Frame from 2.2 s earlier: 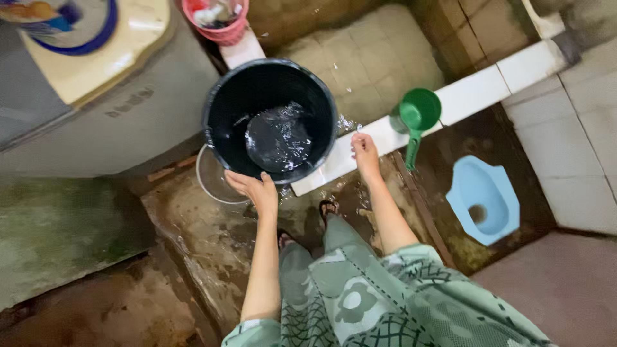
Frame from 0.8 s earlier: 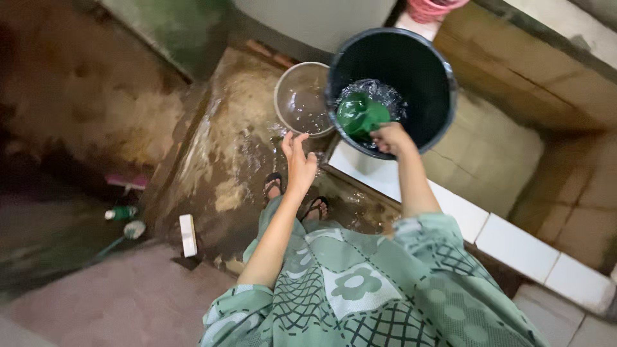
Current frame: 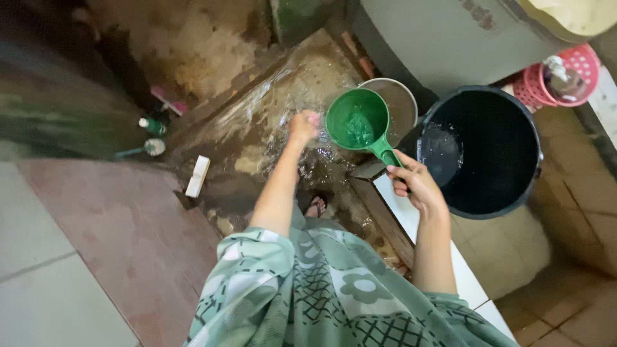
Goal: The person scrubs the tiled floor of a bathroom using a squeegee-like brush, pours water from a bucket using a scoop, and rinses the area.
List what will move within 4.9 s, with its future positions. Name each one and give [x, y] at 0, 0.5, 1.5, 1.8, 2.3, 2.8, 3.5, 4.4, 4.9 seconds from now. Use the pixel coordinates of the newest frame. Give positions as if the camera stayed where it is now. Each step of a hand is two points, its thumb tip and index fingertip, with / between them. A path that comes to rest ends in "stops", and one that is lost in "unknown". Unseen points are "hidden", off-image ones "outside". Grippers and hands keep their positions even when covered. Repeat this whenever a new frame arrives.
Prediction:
green plastic water scoop: [360, 122] [362, 120] [330, 73] [331, 46] [491, 110] [445, 149] [445, 149] hidden hidden
left hand: [315, 117]/[319, 115] [274, 126]/[275, 122] [311, 114]/[310, 101] [321, 64]/[321, 62] [290, 59]/[293, 71] [261, 116]/[266, 113] [213, 133]/[211, 119] [190, 76]/[179, 80] outside
right hand: [389, 172]/[386, 152] [356, 134]/[356, 134] [329, 104]/[327, 100] [337, 59]/[329, 55] [453, 127]/[448, 117] [425, 124]/[430, 117] [306, 93]/[295, 76] [217, 67]/[208, 54] outside

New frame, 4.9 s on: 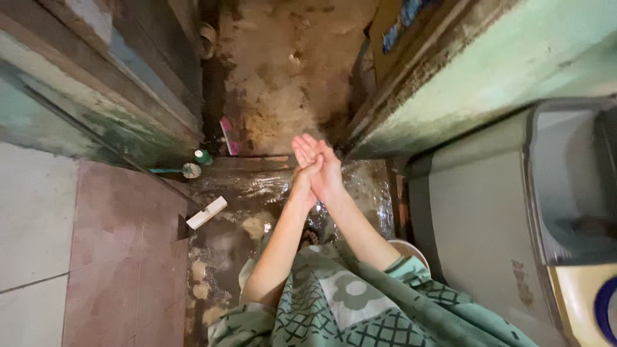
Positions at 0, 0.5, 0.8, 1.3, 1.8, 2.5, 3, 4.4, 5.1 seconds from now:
long-handled floor brush with white head: [205, 212] [205, 212] [205, 212] [205, 212] [205, 212] [205, 212] [139, 211] outside outside
left hand: [320, 155]/[321, 144] [255, 99]/[259, 103] [237, 72]/[246, 90] [248, 119]/[243, 89] [220, 138]/[218, 131] [88, 154]/[74, 144] [70, 210]/[58, 203] outside outside
right hand: [324, 141]/[306, 135] [259, 115]/[254, 106] [243, 105]/[236, 91] [222, 96]/[238, 78] [190, 87]/[188, 90] [67, 112]/[59, 91] [46, 136]/[58, 136] outside outside

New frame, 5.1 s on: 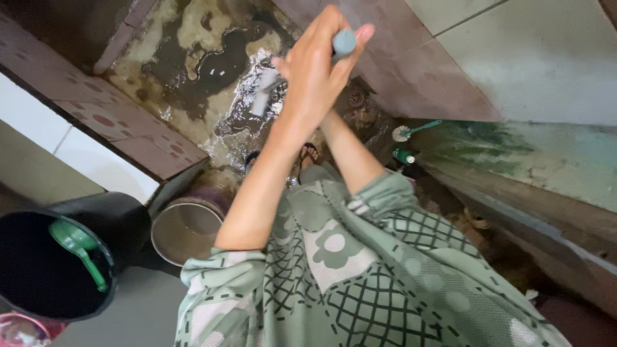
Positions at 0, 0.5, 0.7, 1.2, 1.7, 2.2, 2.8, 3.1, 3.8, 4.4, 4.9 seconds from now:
long-handled floor brush with white head: [264, 92] [334, 132] [317, 119] [313, 103] [320, 112] [422, 75] [332, 108] [351, 105] [271, 87] [283, 67] [362, 133]
left hand: [365, 38]/[337, 41] [413, 71]/[392, 68] [443, 77]/[431, 67] [442, 59]/[420, 55] [460, 82]/[441, 78] [458, 82]/[428, 81] [453, 105]/[431, 96] [455, 113]/[433, 103] [249, 130]/[230, 130] [290, 160]/[286, 145] [274, 180]/[276, 171]
right hand: [290, 78]/[298, 60] [340, 87]/[345, 75] [364, 91]/[368, 82] [360, 82]/[357, 75] [368, 77]/[370, 89] [383, 82]/[380, 90] [373, 86]/[374, 92] [383, 101]/[388, 88] [235, 123]/[237, 114] [341, 134]/[339, 122] [417, 208]/[419, 199]

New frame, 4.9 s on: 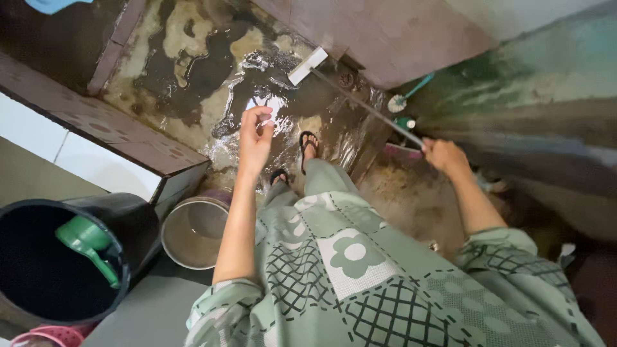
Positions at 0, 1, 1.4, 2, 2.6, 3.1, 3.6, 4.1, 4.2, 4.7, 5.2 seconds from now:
long-handled floor brush with white head: [357, 99] [254, 104] [367, 69] [342, 69] [359, 75] [399, 52] [368, 63] [362, 69] [350, 72] [378, 61] [322, 60]
left hand: [270, 123]/[270, 111] [272, 149]/[263, 162] [345, 134]/[337, 137] [342, 123]/[326, 127] [340, 119]/[323, 123] [375, 115]/[361, 121] [363, 122]/[348, 124] [359, 130]/[342, 134] [359, 128]/[345, 133] [352, 128]/[333, 132] [292, 107]/[277, 108]
right hand: [425, 148]/[426, 141] [247, 145]/[244, 140] [325, 121]/[324, 121] [310, 114]/[314, 118] [307, 115]/[314, 122] [344, 107]/[348, 110] [332, 114]/[331, 114] [319, 119]/[328, 123] [320, 123]/[326, 123] [332, 117]/[338, 119] [297, 101]/[295, 102]

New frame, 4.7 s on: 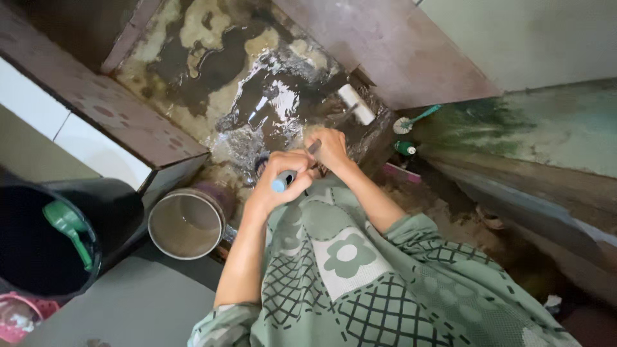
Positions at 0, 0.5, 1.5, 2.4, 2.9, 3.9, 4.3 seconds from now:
long-handled floor brush with white head: [356, 105] [302, 94] outside outside [183, 10] [308, 61] [227, 51]
left hand: [309, 174]/[290, 175] [254, 144]/[240, 143] [89, 8]/[72, 13] outside outside [194, 107]/[187, 107] [136, 89]/[116, 87]
right hand: [311, 146]/[316, 150] [281, 123]/[279, 124] [140, 38]/[157, 41] [178, 15]/[175, 17] [154, 34]/[160, 29] [255, 109]/[260, 111] [195, 99]/[200, 101]

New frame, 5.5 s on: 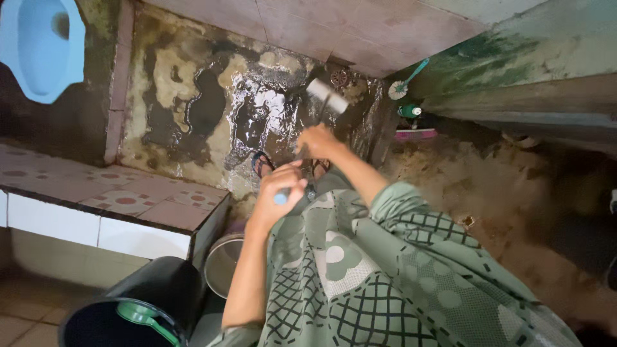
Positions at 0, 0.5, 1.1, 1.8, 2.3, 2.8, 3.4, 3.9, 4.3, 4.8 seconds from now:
long-handled floor brush with white head: [327, 96] [315, 109] [355, 87] [364, 80] [335, 93] [280, 130] [339, 102] [278, 122] [329, 108] [342, 102]
left hand: [305, 182]/[293, 188] [310, 195]/[293, 204] [337, 197]/[318, 207] [339, 184]/[325, 192] [323, 183]/[311, 187] [294, 220]/[278, 229] [319, 211]/[303, 218] [287, 207]/[273, 215] [301, 214]/[287, 221] [313, 193]/[305, 198]
right hand: [297, 153]/[298, 152] [285, 160]/[299, 161] [316, 155]/[324, 154] [326, 148]/[331, 149] [304, 147]/[304, 151] [267, 179]/[278, 179] [312, 164]/[314, 163] [270, 173]/[277, 172] [303, 166]/[305, 166] [308, 155]/[308, 153]

